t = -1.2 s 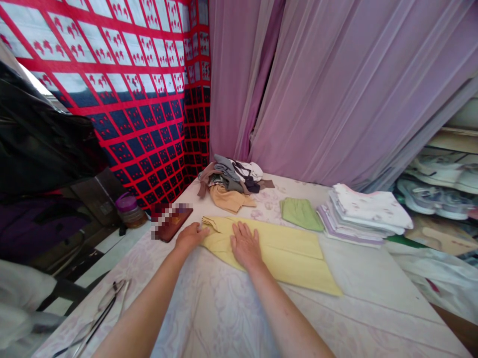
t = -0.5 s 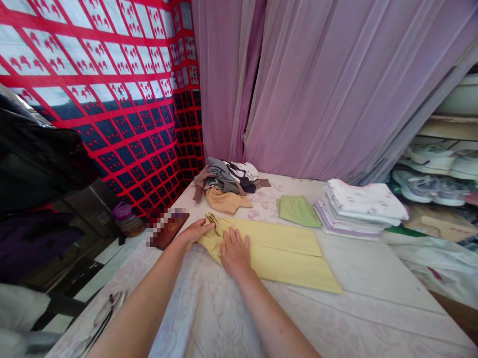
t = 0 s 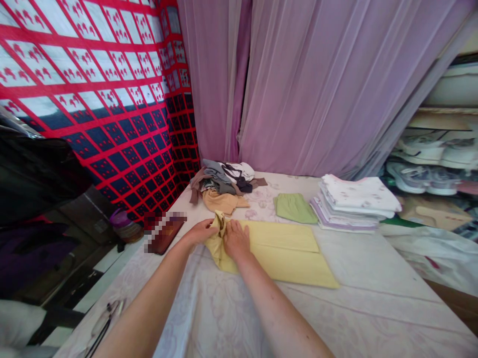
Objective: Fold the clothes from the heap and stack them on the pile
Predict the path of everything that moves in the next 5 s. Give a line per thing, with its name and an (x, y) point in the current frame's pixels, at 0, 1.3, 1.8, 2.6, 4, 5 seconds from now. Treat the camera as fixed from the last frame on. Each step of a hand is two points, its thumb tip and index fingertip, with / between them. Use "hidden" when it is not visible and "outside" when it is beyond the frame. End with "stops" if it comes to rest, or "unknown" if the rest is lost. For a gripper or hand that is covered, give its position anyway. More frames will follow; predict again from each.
left hand: (221, 230)/(224, 226) (244, 256)/(243, 238) (246, 270)/(246, 251) (244, 267)/(244, 247) (248, 247)/(251, 239) (237, 242)/(234, 243)
right hand: (227, 233)/(225, 223) (234, 229)/(227, 223) (235, 225)/(231, 220) (257, 235)/(253, 232) (255, 259)/(250, 258) (256, 264)/(250, 257)

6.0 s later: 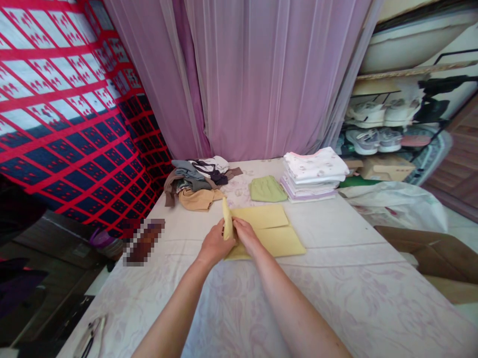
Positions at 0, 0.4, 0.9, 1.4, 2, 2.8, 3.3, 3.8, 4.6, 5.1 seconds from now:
yellow trousers: (261, 232) (264, 230) (264, 233) (265, 233) (261, 234) (252, 233) (255, 234) (244, 235) (232, 235) (224, 235)
left hand: (233, 240)/(231, 221) (249, 229)/(240, 219) (256, 242)/(253, 227) (258, 246)/(253, 229) (251, 246)/(250, 233) (227, 234)/(224, 235) (252, 235)/(247, 221) unknown
right hand: (232, 221)/(225, 219) (251, 211)/(243, 213) (257, 223)/(258, 212) (241, 214)/(234, 211) (236, 212)/(231, 211) (272, 222)/(275, 228) (271, 224)/(271, 230) (271, 224)/(271, 230) (271, 225)/(269, 227) (250, 222)/(251, 215)

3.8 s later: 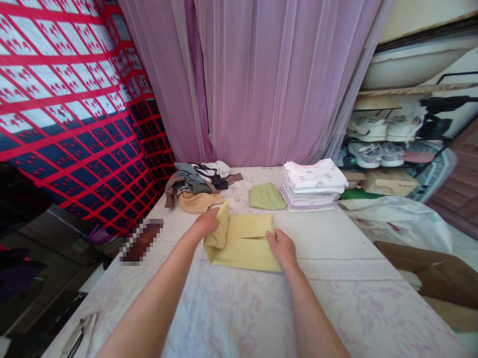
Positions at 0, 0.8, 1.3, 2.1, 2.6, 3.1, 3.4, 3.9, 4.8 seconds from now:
yellow trousers: (240, 241) (229, 240) (221, 239) (216, 236) stops
right hand: (268, 232)/(268, 238) (269, 233)/(267, 234) (248, 228)/(249, 221) (246, 221)/(244, 218) (243, 220)/(244, 213) (244, 222)/(245, 213) (243, 224)/(244, 216) (245, 223)/(245, 214) (243, 214)/(240, 212)

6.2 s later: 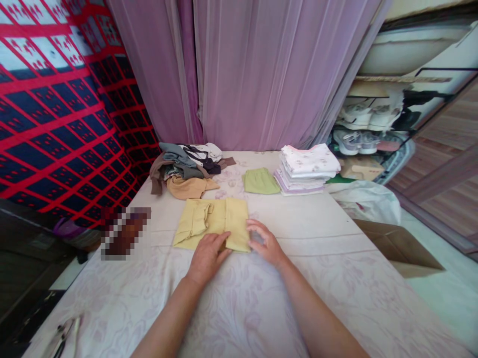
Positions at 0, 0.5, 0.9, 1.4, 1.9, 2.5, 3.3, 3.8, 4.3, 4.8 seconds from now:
left hand: (229, 251)/(230, 234) (226, 242)/(232, 237) (228, 235)/(231, 231) (229, 242)/(233, 222) (225, 240)/(231, 225) (239, 248)/(239, 230) (239, 243)/(240, 234) (239, 243)/(241, 235) (240, 244)/(241, 234) (244, 245)/(241, 227)
right hand: (250, 240)/(245, 231) (245, 247)/(245, 244) (249, 247)/(243, 248) (242, 249)/(241, 250) (243, 249)/(239, 254) (242, 218)/(235, 211) (230, 201)/(226, 198) (229, 201)/(227, 201) (229, 197)/(230, 202) (230, 196)/(229, 196)

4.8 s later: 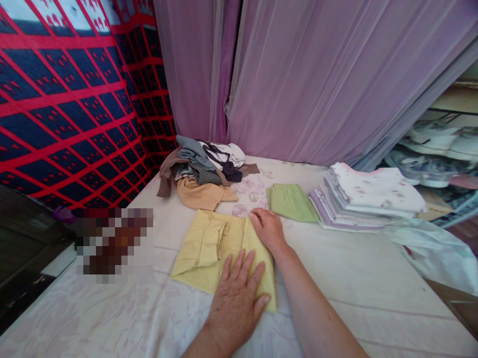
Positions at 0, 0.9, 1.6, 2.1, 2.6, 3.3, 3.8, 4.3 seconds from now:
left hand: (268, 296)/(266, 265) (252, 273)/(250, 253) (252, 268)/(251, 252) (252, 268)/(250, 254) (260, 282)/(256, 252) (269, 293)/(259, 259) stops
right hand: (253, 214)/(250, 214) (263, 228)/(259, 227) (263, 229)/(258, 228) (253, 220)/(252, 223) (249, 217)/(250, 215) (262, 225)/(259, 226) (258, 222)/(259, 226) (262, 230)/(260, 229)

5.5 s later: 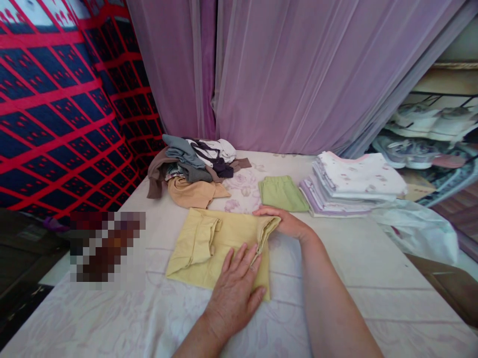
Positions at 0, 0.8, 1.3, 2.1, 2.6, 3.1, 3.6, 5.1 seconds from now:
left hand: (259, 288)/(262, 256) (258, 290)/(266, 260) (262, 296)/(272, 265) (263, 303)/(276, 269) (250, 260)/(253, 240) (266, 235)/(271, 232) (259, 203)/(267, 219) (260, 253)/(258, 231)
right hand: (260, 223)/(254, 217) (264, 224)/(264, 223) (275, 209)/(272, 211) (261, 209)/(268, 218) (277, 213)/(272, 212) (265, 208)/(261, 209) (261, 205)/(260, 212) (257, 211)/(256, 213)

